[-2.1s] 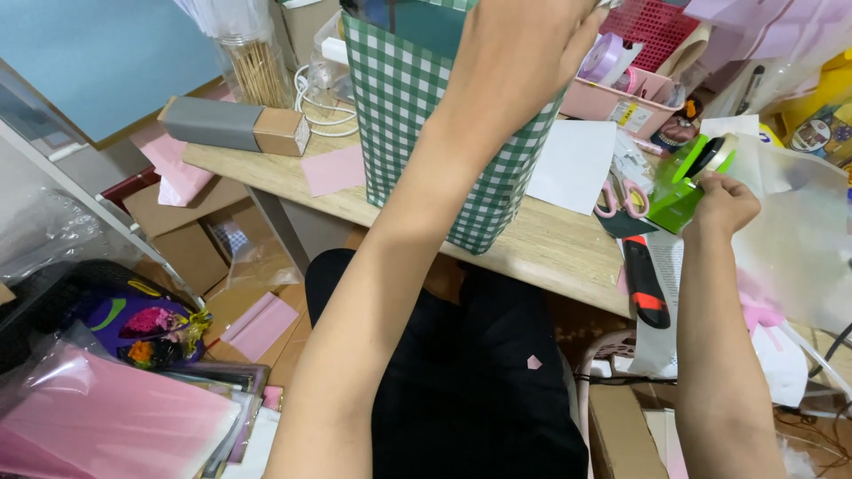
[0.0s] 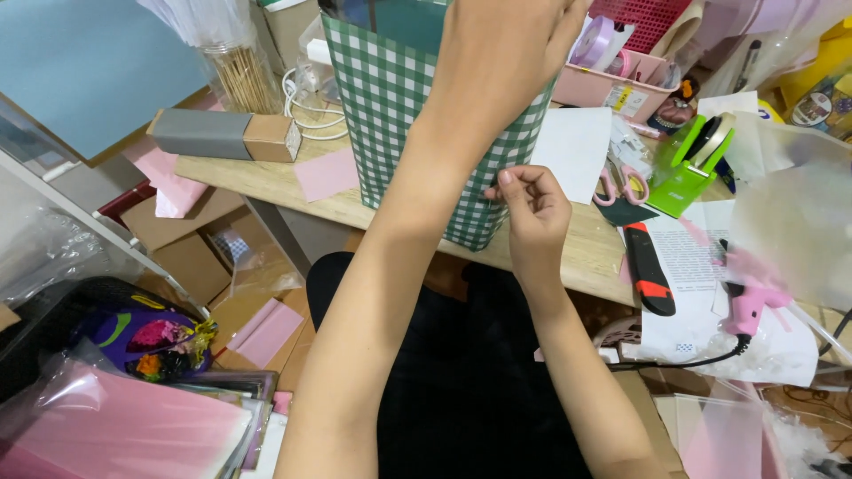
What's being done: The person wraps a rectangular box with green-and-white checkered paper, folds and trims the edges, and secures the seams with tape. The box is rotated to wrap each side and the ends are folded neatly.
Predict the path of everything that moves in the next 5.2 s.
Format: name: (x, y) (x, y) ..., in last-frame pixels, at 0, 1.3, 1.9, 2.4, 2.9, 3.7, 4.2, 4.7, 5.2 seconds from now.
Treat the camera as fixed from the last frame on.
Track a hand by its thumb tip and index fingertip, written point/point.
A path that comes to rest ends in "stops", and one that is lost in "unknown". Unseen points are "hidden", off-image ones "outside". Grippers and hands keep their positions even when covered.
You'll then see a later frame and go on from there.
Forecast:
box wrapped in green checkered paper: (423, 117) (423, 116) (431, 77) (437, 77) (441, 80) (510, 82) (509, 85) (511, 75) (513, 78)
right hand: (507, 173)/(502, 177) (489, 182)/(513, 220) (659, 48)/(682, 6) outside outside (624, 33)/(593, 5) (613, 58)/(580, 22) (566, 80)/(535, 69) (525, 113)/(509, 101)

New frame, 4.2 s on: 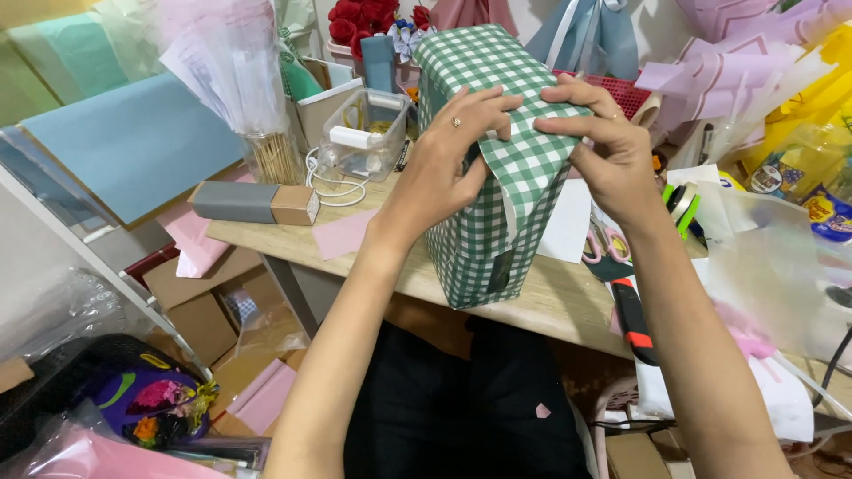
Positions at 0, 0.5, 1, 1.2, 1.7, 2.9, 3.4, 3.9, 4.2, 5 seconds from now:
piece of clear tape: hidden hidden hidden hidden hidden hidden hidden (670, 232) (665, 237) (483, 204)
left hand: (478, 152)/(508, 141) (473, 151)/(510, 117) (473, 147)/(506, 102) (491, 151)/(510, 104) (502, 147)/(510, 107) (509, 177)/(475, 101) (481, 185)/(442, 137) (478, 185)/(444, 141) (476, 189)/(444, 145) (482, 205)/(452, 142)
right hand: (571, 147)/(541, 125) (538, 162)/(513, 155) (508, 186)/(494, 177) (505, 192)/(492, 184) (504, 197)/(490, 182) (656, 221)/(653, 200) (673, 220)/(697, 219) (671, 234)/(681, 238) (665, 244)/(667, 247) (474, 193)/(475, 184)

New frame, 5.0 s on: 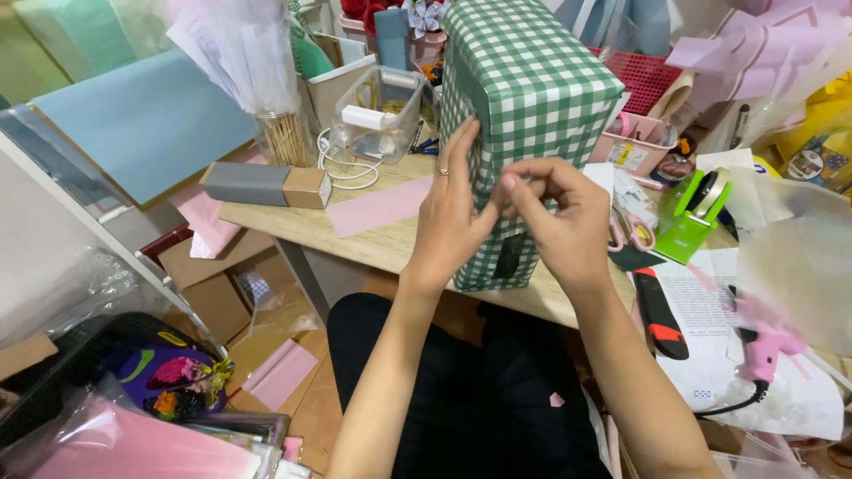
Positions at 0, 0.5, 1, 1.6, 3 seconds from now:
box wrapped in green checkered paper: (522, 136) (528, 138) (537, 145) (528, 146) (521, 147)
piece of clear tape: (509, 190) (539, 162) (535, 192) (507, 183) (495, 204)
left hand: (506, 190)/(476, 122) (521, 174)/(497, 131) (524, 178)/(511, 107) (512, 178)/(499, 88) (493, 135)/(494, 81)
right hand: (499, 178)/(500, 168) (539, 143)/(544, 152) (541, 174)/(539, 179) (509, 161)/(508, 172) (494, 203)/(510, 247)

